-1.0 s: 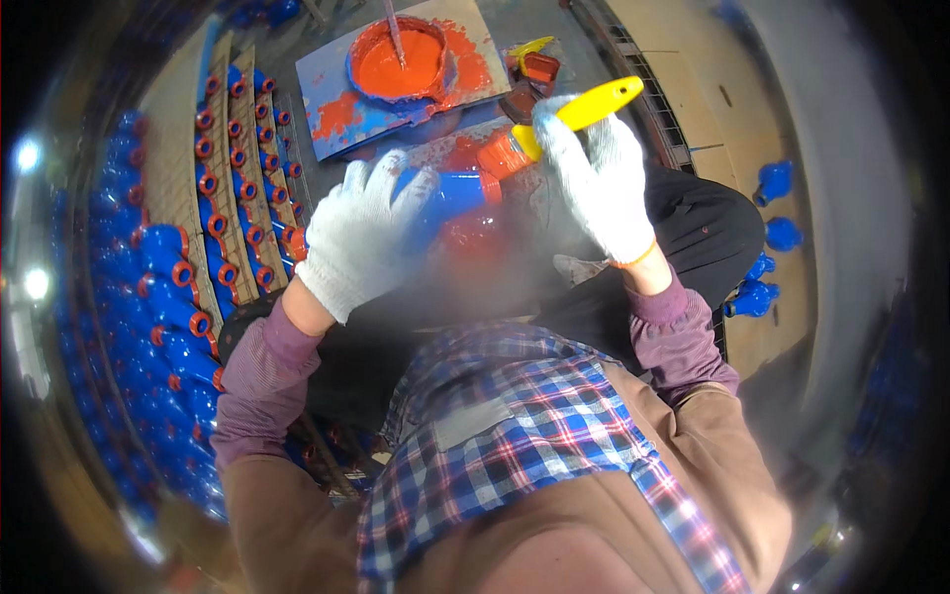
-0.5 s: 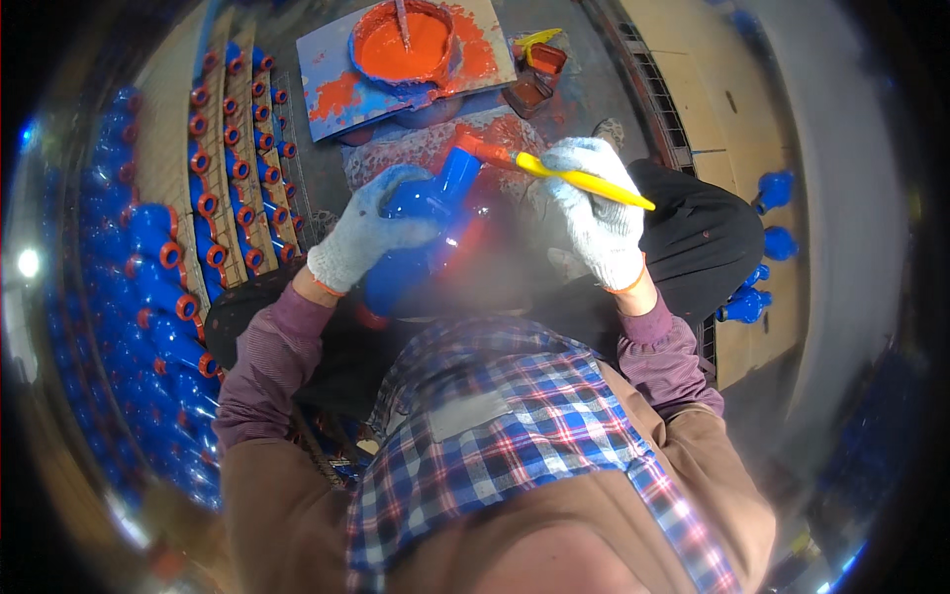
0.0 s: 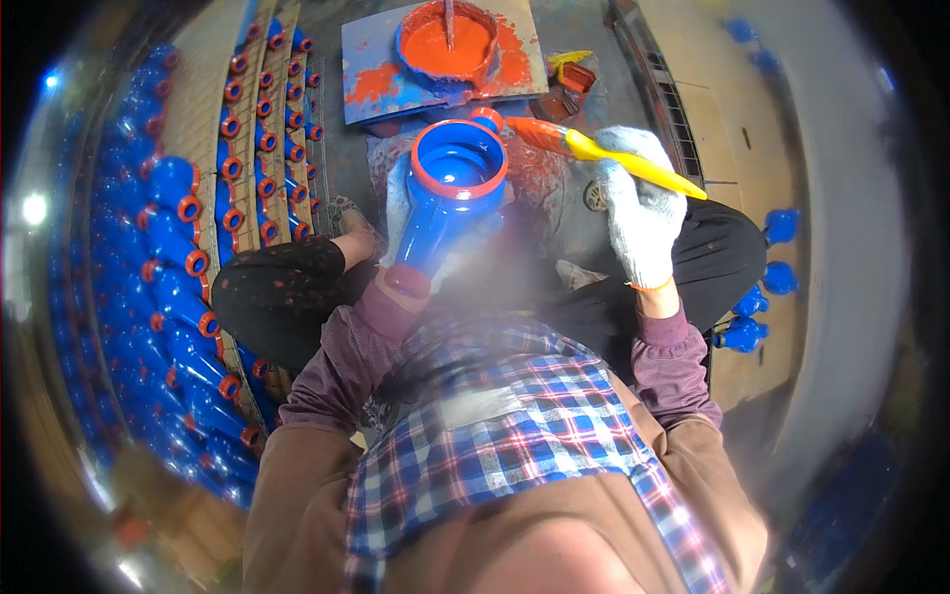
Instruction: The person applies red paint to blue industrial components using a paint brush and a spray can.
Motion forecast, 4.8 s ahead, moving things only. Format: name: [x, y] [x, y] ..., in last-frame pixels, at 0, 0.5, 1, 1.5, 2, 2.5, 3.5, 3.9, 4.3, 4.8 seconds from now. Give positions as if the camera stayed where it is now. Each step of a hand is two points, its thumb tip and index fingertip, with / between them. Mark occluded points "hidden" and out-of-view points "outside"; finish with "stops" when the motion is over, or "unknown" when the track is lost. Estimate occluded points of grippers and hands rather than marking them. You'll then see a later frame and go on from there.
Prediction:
yellow-handled paint brush: [601, 153] [579, 189] [605, 162] [547, 175] [639, 97] [613, 89] [598, 88] [510, 57] [273, 93] [215, 126]
blue valve housing with red rims: [450, 190] [438, 174] [423, 159] [446, 162] [339, 99] [200, 101] [181, 133] [173, 136] stops
left hand: [395, 157]/[483, 164] [395, 143]/[477, 150] [371, 126]/[424, 118] [402, 130]/[438, 118] [399, 133]/[300, 84] [219, 84]/[193, 94] [184, 104]/[152, 125] [340, 108]/[321, 76] [373, 140]/[359, 108] [366, 120]/[341, 73]
right hand: [599, 169]/[602, 138] [571, 204]/[575, 175] [599, 181]/[610, 149] [540, 195]/[538, 163] [646, 115]/[649, 90] [626, 104]/[626, 83] [604, 101]/[604, 78] [505, 69]/[500, 51] [276, 105]/[268, 88] [219, 135]/[210, 125]

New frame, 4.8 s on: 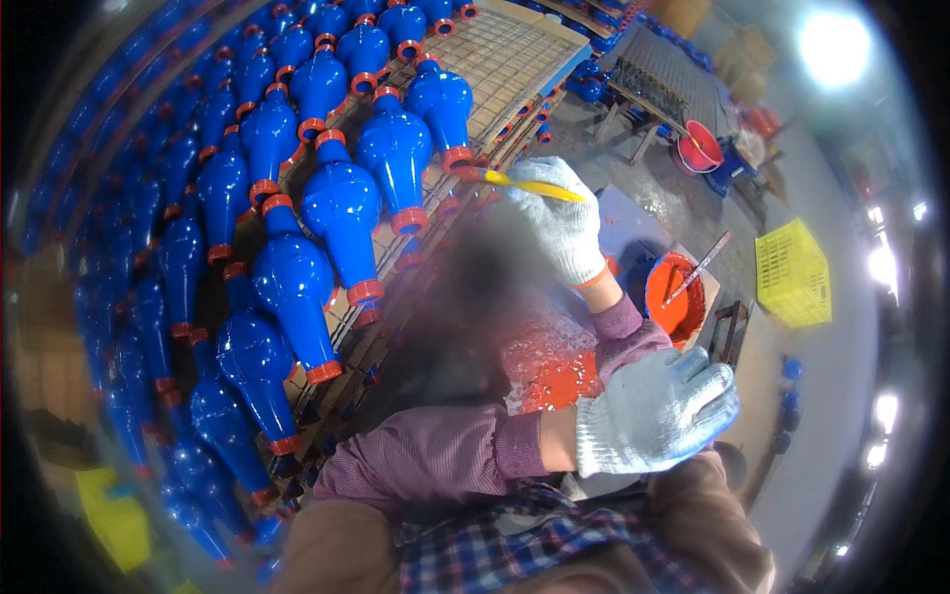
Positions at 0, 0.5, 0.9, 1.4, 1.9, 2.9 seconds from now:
yellow-handled paint brush: [515, 183] [631, 221] [766, 394] [683, 558] [666, 526] [687, 492]
plain blue valve housing: [673, 557] [673, 557] [673, 557] [673, 557] [668, 552] [672, 533]
left hand: [700, 432]/[725, 403] [712, 399]/[727, 377] [699, 393]/[718, 393] [668, 350]/[684, 345] [670, 353]/[677, 344] [660, 361]/[662, 348]
right hand: [509, 197]/[512, 174] [619, 235]/[624, 206] [759, 408]/[769, 377] [665, 565]/[672, 556] [646, 532]/[651, 527] [657, 507]/[668, 497]

